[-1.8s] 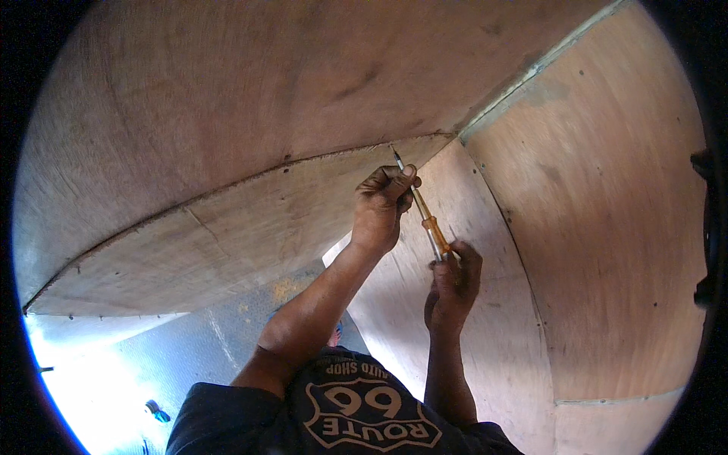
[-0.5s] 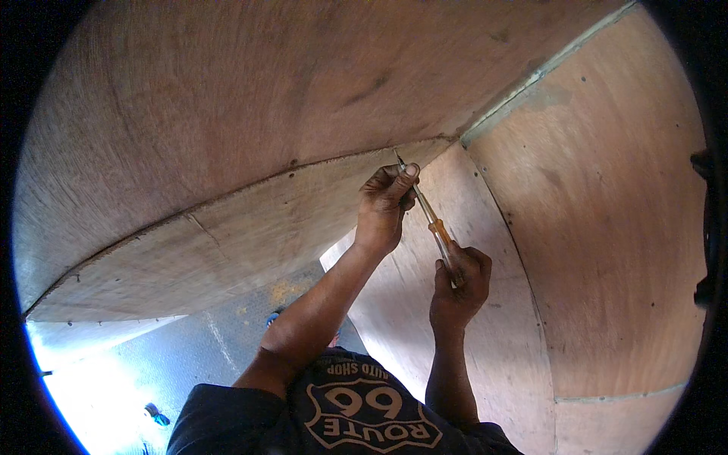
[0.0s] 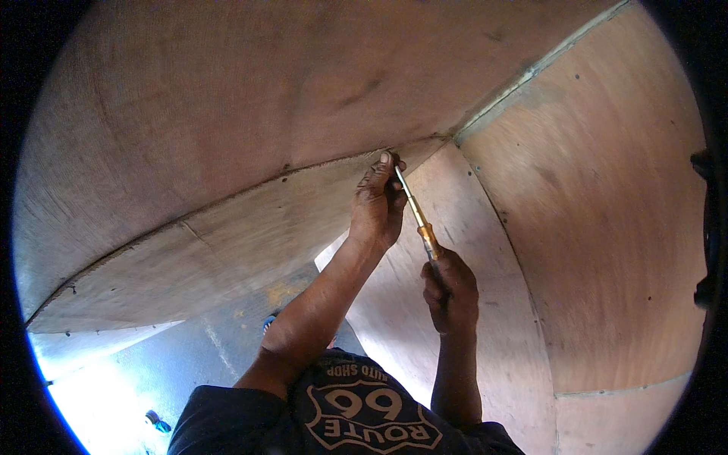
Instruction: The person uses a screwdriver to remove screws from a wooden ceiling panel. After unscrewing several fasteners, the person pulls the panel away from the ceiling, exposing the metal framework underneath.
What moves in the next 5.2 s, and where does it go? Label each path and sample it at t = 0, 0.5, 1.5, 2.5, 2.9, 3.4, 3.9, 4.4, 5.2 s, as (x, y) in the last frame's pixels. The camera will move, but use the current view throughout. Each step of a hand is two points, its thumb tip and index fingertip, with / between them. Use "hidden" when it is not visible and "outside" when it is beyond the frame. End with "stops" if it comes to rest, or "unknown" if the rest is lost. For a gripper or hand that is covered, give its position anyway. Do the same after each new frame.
screwdriver with amber handle: (424, 229) (434, 249) (330, 227) (339, 231) (343, 234) (344, 236) stops
small dark screw: (284, 179) (284, 179) (284, 179) (297, 169) (294, 174) (292, 177) (296, 173) (298, 172) (289, 184)
left hand: (385, 155)/(393, 159) (396, 173)/(408, 181) (280, 183)/(294, 179) (324, 185)/(332, 190) (323, 180)/(336, 183) (327, 182)/(335, 190) (321, 178)/(334, 179) (329, 181)/(338, 180) (324, 176)/(337, 179)
right hand: (443, 260)/(431, 248) (443, 286)/(435, 266) (349, 259)/(341, 239) (343, 270)/(354, 241) (341, 277)/(352, 237) (344, 288)/(352, 246) (344, 280)/(356, 239) (340, 280)/(351, 241) (341, 292)/(359, 240)

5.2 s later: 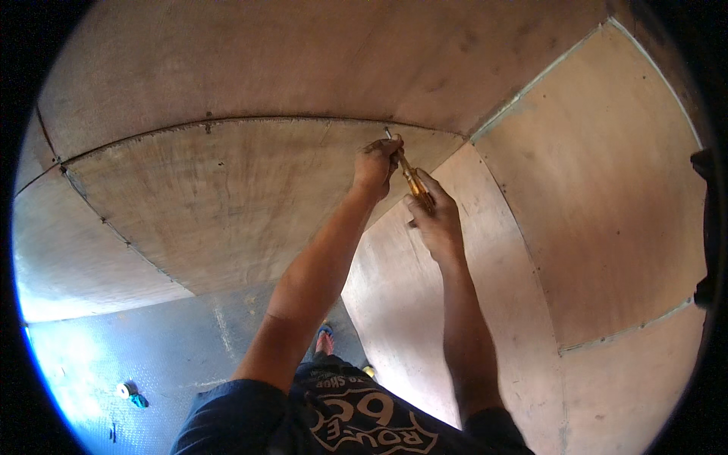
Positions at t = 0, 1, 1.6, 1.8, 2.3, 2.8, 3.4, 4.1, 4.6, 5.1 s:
screwdriver with amber handle: (409, 174) (406, 177) (410, 177) (412, 175) (407, 178) (406, 180) (396, 181) (410, 194) stops
small dark screw: (386, 129) (386, 130) (387, 131) (388, 130) (388, 130) (386, 130) (380, 132) (387, 148) stops
left hand: (395, 139)/(402, 144) (396, 137)/(400, 144) (398, 141)/(402, 149) (401, 140)/(405, 150) (399, 143)/(404, 150) (393, 142)/(402, 148) (382, 146)/(385, 151) (397, 159)/(399, 169) (400, 157)/(405, 167) (407, 167)/(410, 179)
right hand: (408, 195)/(419, 170) (413, 200)/(418, 183) (408, 210)/(416, 182) (413, 204)/(424, 179) (414, 210)/(420, 191) (431, 212)/(422, 197) (422, 203)/(388, 191) (404, 232)/(411, 213) (406, 228)/(420, 206) (417, 231)/(426, 209)

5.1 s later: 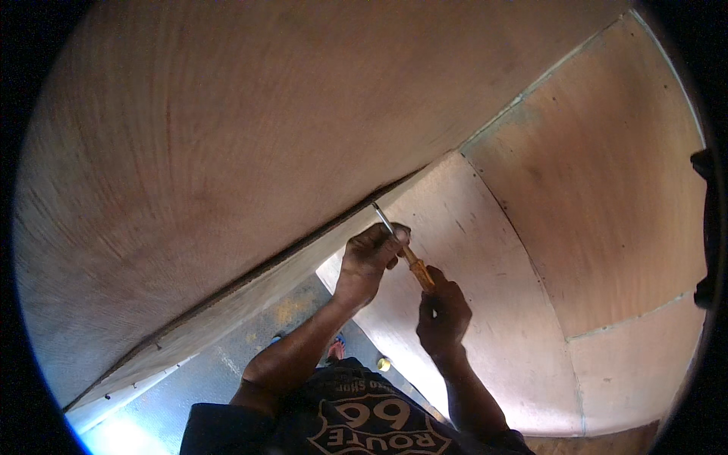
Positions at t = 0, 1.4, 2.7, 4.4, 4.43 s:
right hand: (425, 295)/(431, 270) (452, 298)/(438, 301) (427, 304)/(439, 294) (428, 297)/(431, 267) (428, 296)/(434, 266)

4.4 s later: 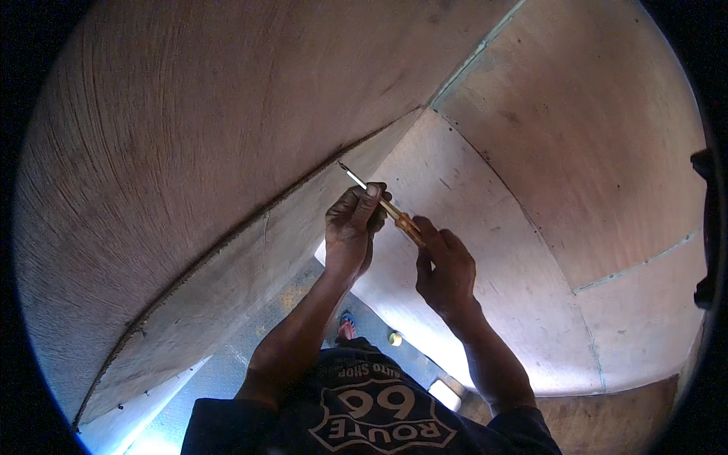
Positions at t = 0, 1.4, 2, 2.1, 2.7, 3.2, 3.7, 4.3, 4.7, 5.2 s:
screwdriver with amber handle: (402, 220) (398, 221) (396, 222) (393, 225) (389, 229) (388, 233) (383, 235) (390, 233) (397, 228) (386, 215)
left hand: (370, 190)/(379, 192) (352, 175)/(363, 171) (349, 176)/(360, 171) (348, 176)/(358, 171) (332, 164)/(346, 163) (334, 165)/(349, 165) (331, 169)/(344, 167) (332, 168)/(348, 166) (338, 164)/(349, 161) (320, 160)/(340, 159)
right hand: (416, 252)/(416, 219) (431, 252)/(418, 244) (414, 261)/(428, 244) (411, 268)/(423, 248) (426, 257)/(410, 256) (419, 263)/(392, 246) (418, 251)/(387, 248) (416, 250)/(392, 249) (411, 258)/(407, 225) (401, 245)/(399, 210)

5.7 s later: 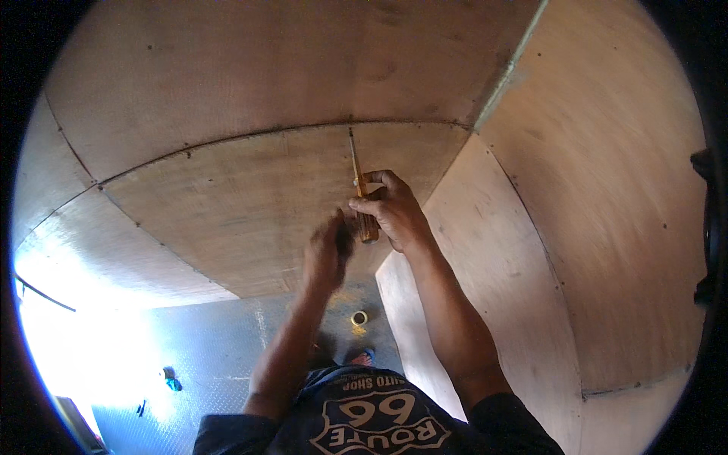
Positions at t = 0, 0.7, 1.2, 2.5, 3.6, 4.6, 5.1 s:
screwdriver with amber handle: (361, 185) (374, 203) (364, 207) (245, 312) (221, 223) (166, 232) (165, 233)
left hand: (334, 207)/(348, 218) (366, 213)/(381, 225) (354, 216)/(374, 228) (247, 318)/(264, 314) (109, 183)/(106, 182) (139, 190)/(146, 183) (141, 191)/(147, 185)
right hand: (353, 201)/(362, 184) (370, 134)/(365, 136) (367, 150)/(362, 145) (267, 344)/(268, 337) (219, 236)/(221, 236) (165, 249)/(168, 254) (165, 246)/(165, 249)

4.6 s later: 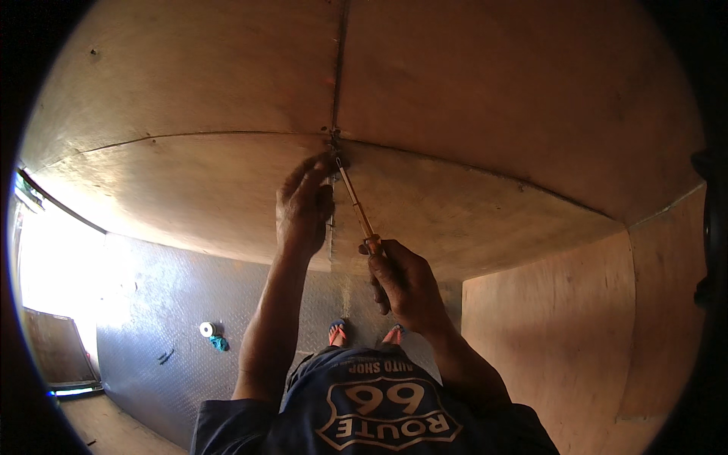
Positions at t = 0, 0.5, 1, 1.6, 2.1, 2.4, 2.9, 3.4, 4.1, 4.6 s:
screwdriver with amber handle: (371, 238) (369, 238) (374, 252) (371, 253) (376, 256) (374, 256) (377, 259) (373, 255) (370, 260) (359, 256)
left hand: (323, 163)/(329, 154) (331, 168)/(338, 160) (366, 169)/(378, 163) (368, 174)/(377, 170) (369, 176)/(383, 176) (370, 174)/(382, 175) (364, 161)/(380, 172) (366, 164)/(378, 169) stops
right hand: (372, 261)/(366, 265) (374, 258)/(360, 256) (369, 273)/(364, 260) (368, 272)/(367, 261) (372, 276)/(378, 268) (373, 271)/(365, 262) (367, 314)/(387, 297) (366, 302)/(389, 276) (367, 304)/(383, 276) (349, 298)/(374, 271)

